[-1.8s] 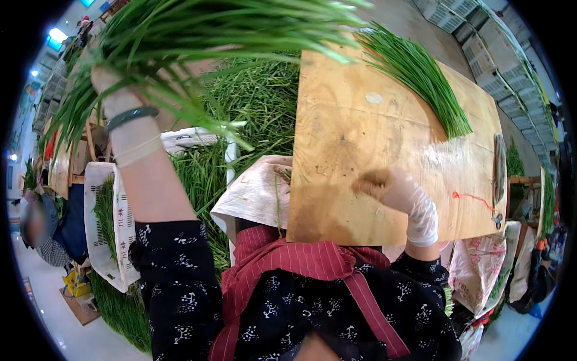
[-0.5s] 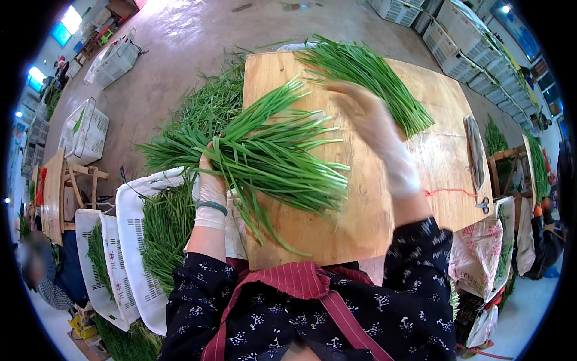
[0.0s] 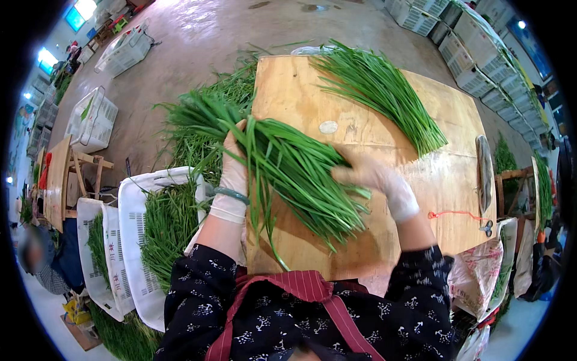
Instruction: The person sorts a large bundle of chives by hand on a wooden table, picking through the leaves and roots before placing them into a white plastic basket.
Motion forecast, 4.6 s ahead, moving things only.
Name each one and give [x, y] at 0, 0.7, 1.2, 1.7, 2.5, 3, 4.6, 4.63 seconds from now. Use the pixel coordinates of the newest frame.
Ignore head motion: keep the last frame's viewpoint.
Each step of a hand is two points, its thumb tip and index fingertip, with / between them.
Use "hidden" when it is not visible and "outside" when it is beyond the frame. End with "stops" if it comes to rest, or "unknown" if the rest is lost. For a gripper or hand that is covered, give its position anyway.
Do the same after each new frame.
large bunch of green chives: [275, 158] [327, 162] [323, 178] [309, 190] [289, 160] [307, 144] [290, 147] [292, 148]
left hand: [242, 121]/[256, 117] [286, 192]/[270, 163] [279, 225]/[267, 203] [295, 216]/[292, 206] [294, 187]/[288, 164] [303, 190]/[298, 164] [300, 182]/[255, 160] [300, 183]/[256, 161]
right hand: [326, 175]/[329, 146] [362, 199]/[394, 170] [353, 197]/[387, 171] [348, 211]/[345, 195] [290, 202]/[301, 163] [305, 197]/[307, 173] [295, 161]/[307, 135] [288, 166]/[301, 134]

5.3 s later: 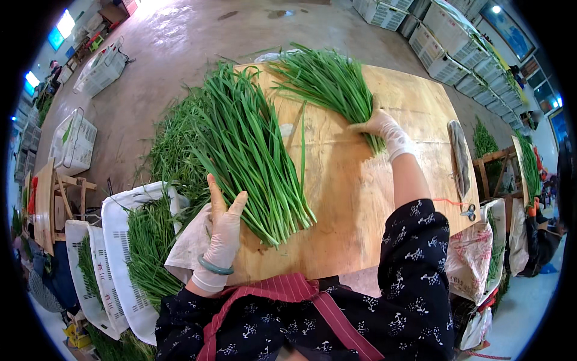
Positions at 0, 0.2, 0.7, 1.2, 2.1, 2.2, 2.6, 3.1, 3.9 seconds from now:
large bunch of green chives: [251, 153] [251, 153] [251, 153] [251, 153] [251, 153] [251, 153] [238, 170] [256, 163] [270, 174]
smaller bunch of green chives: [335, 88] [331, 93] [333, 149] [352, 210] [240, 201] [240, 199] [243, 200] hidden hidden
left hand: [244, 194]/[213, 175] [232, 198]/[198, 177] [369, 180]/[368, 178] [376, 154]/[365, 138] [222, 224]/[217, 206] [220, 221]/[223, 211] [246, 174]/[249, 171] [253, 165]/[252, 161] [270, 168]/[275, 168]
right hand: [354, 127]/[381, 95] [358, 139]/[382, 106] [357, 201]/[368, 177] [323, 197]/[358, 149] [256, 210]/[291, 153] [259, 203]/[297, 154] [253, 192]/[296, 144] [309, 141]/[326, 147] [268, 196]/[264, 184]

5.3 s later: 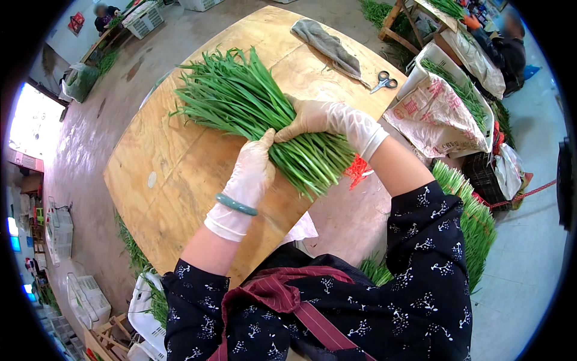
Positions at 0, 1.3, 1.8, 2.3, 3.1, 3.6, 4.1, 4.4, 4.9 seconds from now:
single chive leaf: hidden hidden hidden hidden hidden hidden [346, 186] [280, 254] [285, 252]
bunch of untrimmed chives: [254, 117] [288, 114] [343, 147] [344, 142] [310, 144] [318, 140] [322, 141] hidden hidden
left hand: [271, 130]/[275, 125] [316, 133]/[321, 110] [316, 133]/[323, 109] [313, 136]/[320, 110] [315, 134]/[321, 109] [314, 135]/[320, 109] [313, 135]/[319, 110] [314, 135]/[321, 109] [308, 132]/[313, 102]
right hand: [277, 142]/[278, 105] [338, 139]/[334, 122] [331, 177]/[326, 167] [334, 179]/[334, 172] [328, 183]/[322, 169] [344, 198]/[341, 186] [373, 199]/[374, 196] [316, 206]/[322, 202] [351, 239]/[348, 233]

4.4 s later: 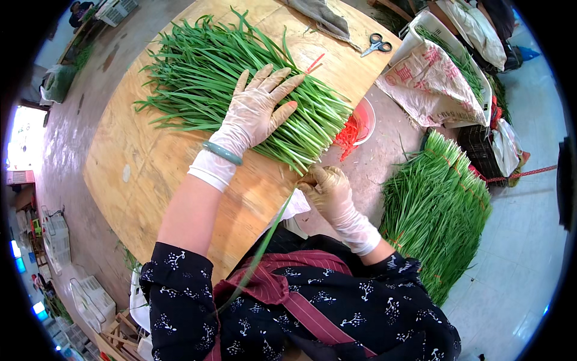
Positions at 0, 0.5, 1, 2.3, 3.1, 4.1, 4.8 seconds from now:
single chive leaf: [265, 242] [268, 243] [114, 285] hidden hidden hidden hidden
left hand: [293, 105]/[300, 75] [284, 103]/[289, 68] [171, 239]/[155, 223] [229, 306]/[244, 325] [224, 345]/[220, 345] [235, 336]/[242, 340] [235, 349]/[232, 346]
right hand: [301, 185]/[308, 181] [342, 225]/[338, 218] [95, 190]/[92, 180] [188, 321]/[181, 317] [202, 314]/[201, 308] [207, 325]/[213, 323] [204, 329]/[211, 327]

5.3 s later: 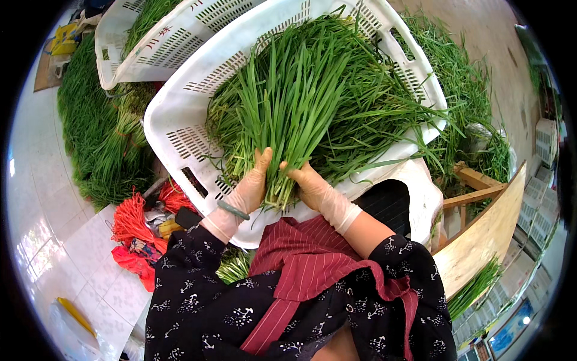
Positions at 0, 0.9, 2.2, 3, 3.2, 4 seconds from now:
left hand: [268, 151]/[282, 148] [270, 171]/[271, 166] [275, 159]/[255, 130] [270, 163]/[266, 131] [270, 166]/[275, 134] [338, 161]/[343, 146]
right hand: [280, 164]/[284, 149] [296, 160]/[294, 151] [300, 160]/[302, 147] [319, 173]/[317, 165] [364, 185]/[352, 175] [437, 174]/[408, 150]

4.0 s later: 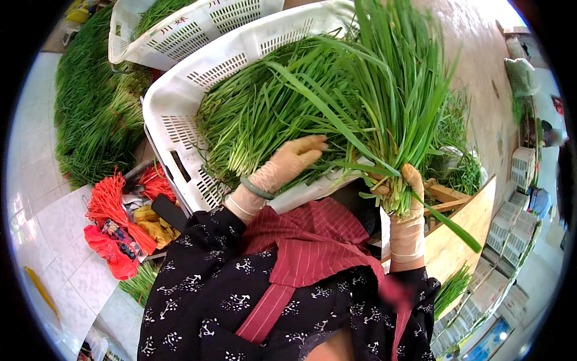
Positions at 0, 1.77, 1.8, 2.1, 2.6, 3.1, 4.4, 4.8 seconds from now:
left hand: [319, 153]/[324, 143] [426, 229]/[425, 226] [429, 224]/[428, 219] [442, 221]/[433, 222] [471, 204]/[466, 198] [499, 261]/[495, 256] [470, 228]/[462, 221] [493, 315]/[504, 305]
right hand: [406, 163]/[381, 147] [437, 276]/[436, 271] [436, 277]/[436, 271] [429, 282]/[435, 272] [447, 276]/[461, 275] [501, 267]/[509, 253] [453, 233]/[460, 215] [488, 305]/[507, 290]

